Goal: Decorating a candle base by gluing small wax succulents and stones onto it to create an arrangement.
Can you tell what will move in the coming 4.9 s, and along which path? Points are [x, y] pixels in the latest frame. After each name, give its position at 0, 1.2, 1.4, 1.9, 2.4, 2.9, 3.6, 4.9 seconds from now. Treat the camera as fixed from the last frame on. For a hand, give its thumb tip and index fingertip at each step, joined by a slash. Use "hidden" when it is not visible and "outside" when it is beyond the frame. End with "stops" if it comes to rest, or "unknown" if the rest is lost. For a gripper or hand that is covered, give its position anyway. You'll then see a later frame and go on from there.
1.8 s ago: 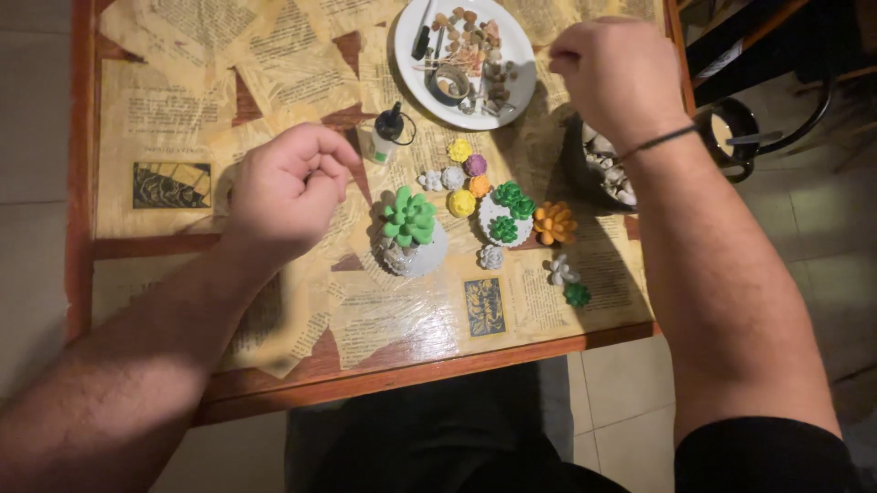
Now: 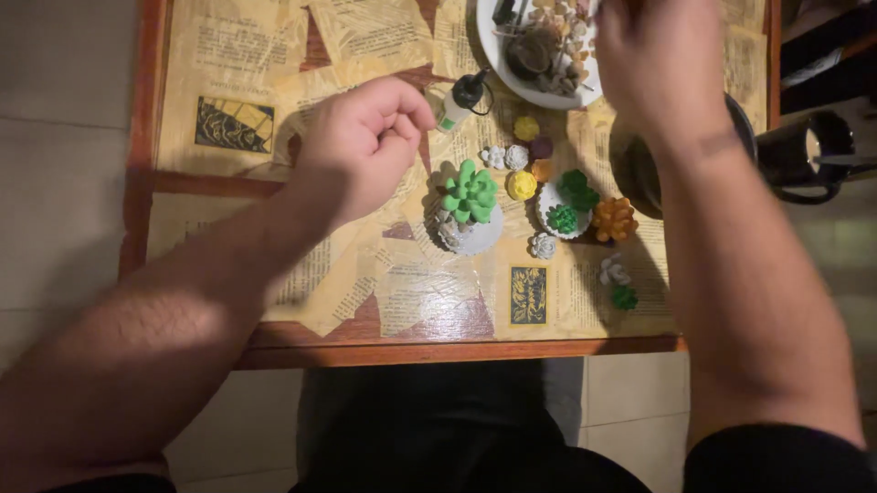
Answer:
small dark pebble: hidden [468, 243] [469, 237] [472, 232] [462, 234] [459, 233] hidden [502, 252]
left hand: [403, 130]/[429, 134] [397, 124]/[430, 128] [397, 123]/[430, 127] [398, 121]/[431, 128] [397, 124]/[428, 126] [398, 123]/[430, 125] [441, 211]/[461, 224] [447, 241]/[452, 237]

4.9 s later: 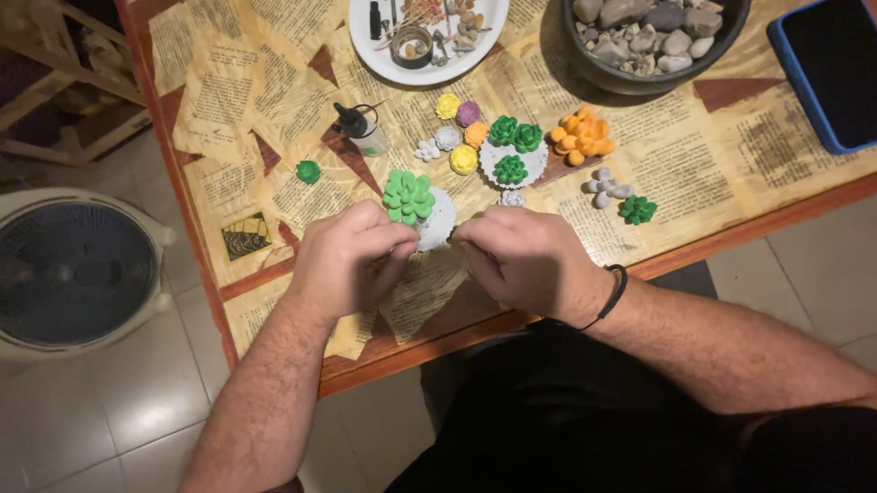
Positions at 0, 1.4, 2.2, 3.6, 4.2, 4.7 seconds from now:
small dark pebble: [454, 236] [452, 238] [427, 257] [412, 242] [406, 239] hidden
left hand: [409, 248]/[411, 243] [405, 252]/[407, 244] [396, 239]/[396, 235] [408, 236]/[397, 236] [403, 242]/[392, 240] [346, 196]/[344, 190]
right hand: [465, 245]/[463, 239] [462, 250]/[460, 243] [452, 270]/[441, 258] [442, 287]/[416, 242] [432, 292]/[409, 239] [445, 286]/[432, 254]

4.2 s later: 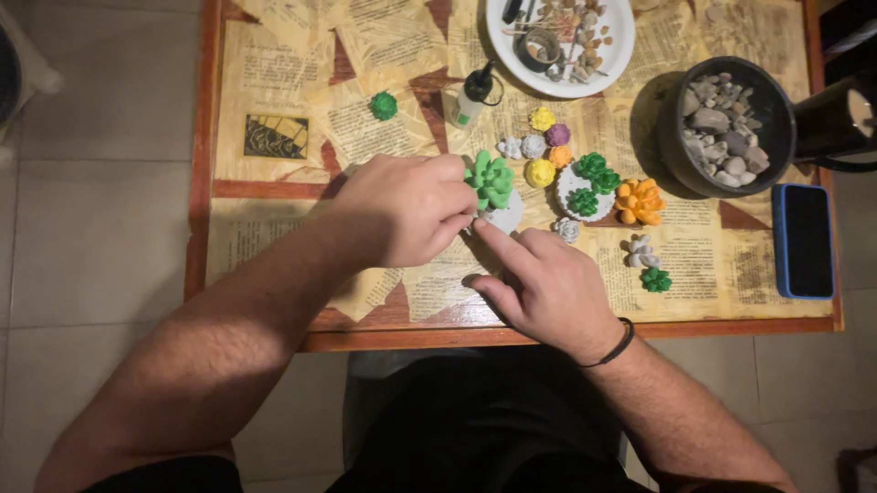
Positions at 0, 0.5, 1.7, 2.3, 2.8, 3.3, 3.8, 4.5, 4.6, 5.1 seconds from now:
left hand: [468, 222]/[454, 215] [449, 151]/[454, 144] [379, 113]/[380, 107] [369, 115]/[370, 109] [389, 111]/[391, 110] [376, 115]/[378, 112] [390, 113]/[393, 111] [394, 112]/[395, 113] [399, 112]/[401, 111] [426, 91]/[436, 101]
right hand: [474, 281]/[476, 222] [495, 281]/[496, 245] [519, 345]/[507, 339] [491, 353]/[483, 347] [747, 170]/[744, 187] [764, 128]/[761, 133] [757, 124]/[762, 132] [808, 121]/[799, 115] [809, 131]/[801, 122] [638, 207]/[632, 202]

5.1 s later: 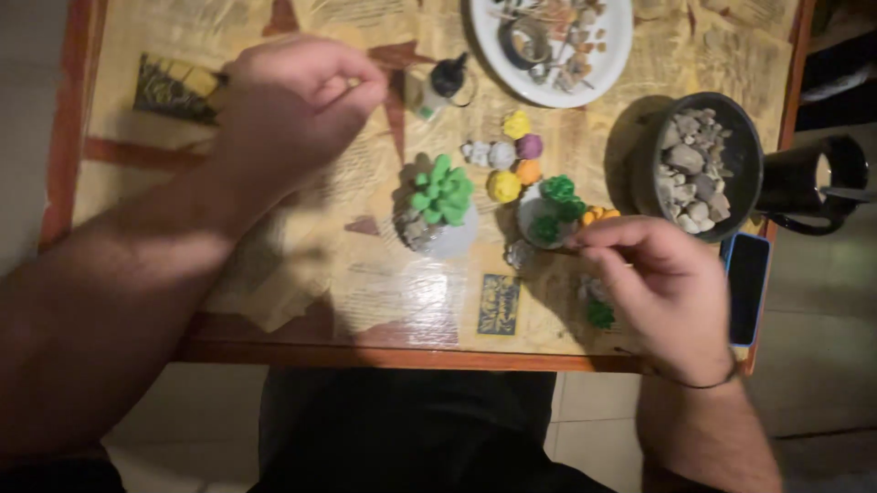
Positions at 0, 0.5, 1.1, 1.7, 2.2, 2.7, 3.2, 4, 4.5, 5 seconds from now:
small gray stone: [570, 242] [449, 248] [434, 229] [439, 230] [432, 228] hidden hidden hidden [427, 224] [427, 223]
left hand: [374, 71]/[386, 84] [388, 77]/[395, 89] [373, 81]/[383, 93] [370, 91]/[382, 104] [371, 89]/[385, 102] [374, 85]/[387, 101] [376, 85]/[385, 99] [403, 214]/[397, 213] [407, 227]/[409, 217] [411, 223]/[407, 215]
right hand: [593, 251]/[588, 243] [449, 248]/[459, 248] [441, 228]/[434, 226] [446, 229]/[439, 227] [445, 224]/[436, 228] [447, 230]/[430, 229] [447, 227]/[428, 227] [471, 254]/[450, 232] [457, 249]/[435, 224] [456, 246]/[435, 221]

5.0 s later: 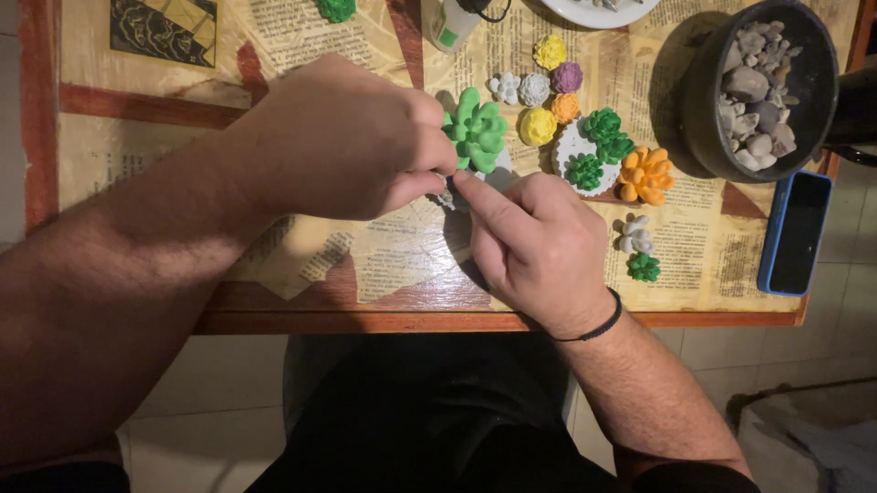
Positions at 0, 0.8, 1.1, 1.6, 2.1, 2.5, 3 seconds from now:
left hand: [433, 180]/[427, 172] [434, 189]/[440, 163] [433, 189]/[438, 166] [432, 182]/[425, 168] [433, 185]/[429, 167] [435, 184]/[429, 167] [431, 131]/[423, 151]
right hand: [485, 204]/[460, 175] [489, 205]/[468, 182] [487, 206]/[469, 184] [480, 210]/[460, 180] [482, 214]/[460, 190] [477, 222]/[453, 201] [506, 223]/[492, 222]

